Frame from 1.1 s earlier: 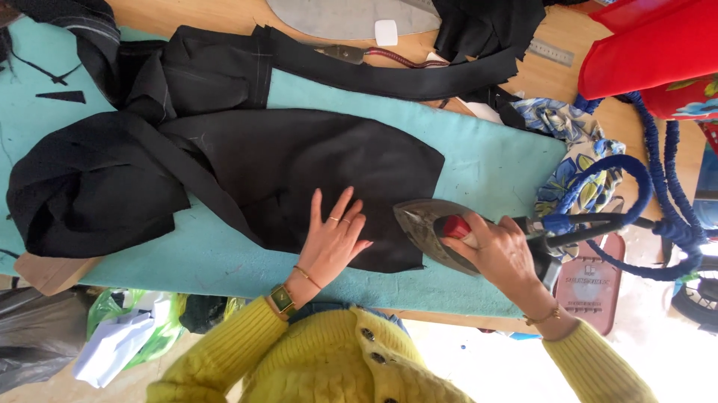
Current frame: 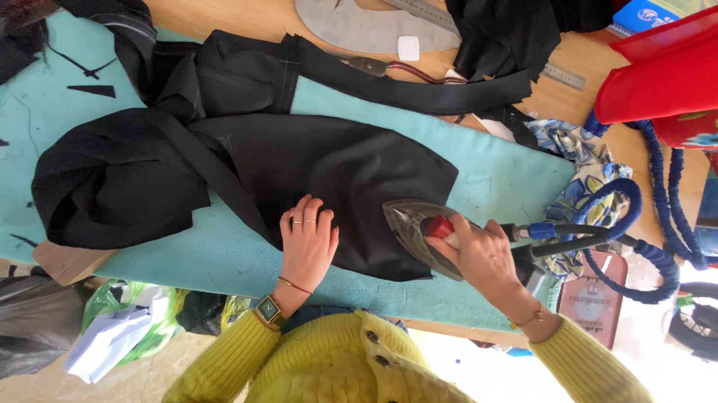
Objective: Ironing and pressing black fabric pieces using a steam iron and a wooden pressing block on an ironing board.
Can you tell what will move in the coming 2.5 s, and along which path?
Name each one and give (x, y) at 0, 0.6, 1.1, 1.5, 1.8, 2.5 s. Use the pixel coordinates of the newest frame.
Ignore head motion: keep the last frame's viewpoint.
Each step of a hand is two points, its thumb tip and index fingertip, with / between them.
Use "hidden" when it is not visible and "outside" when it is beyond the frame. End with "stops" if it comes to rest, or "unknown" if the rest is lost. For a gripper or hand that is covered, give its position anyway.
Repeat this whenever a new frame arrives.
steam iron with red knob: (447, 238) (436, 235) (476, 251) (483, 253) (454, 237) (439, 226)
left hand: (336, 226)/(329, 216) (336, 226)/(341, 217) (377, 242)/(387, 232) (377, 234)/(386, 223) (375, 230)/(370, 223) (362, 227)/(351, 226)
right hand: (430, 241)/(454, 227) (418, 237)/(443, 222) (460, 254)/(485, 239) (468, 255)/(492, 244) (434, 242)/(458, 223) (411, 226)/(431, 210)

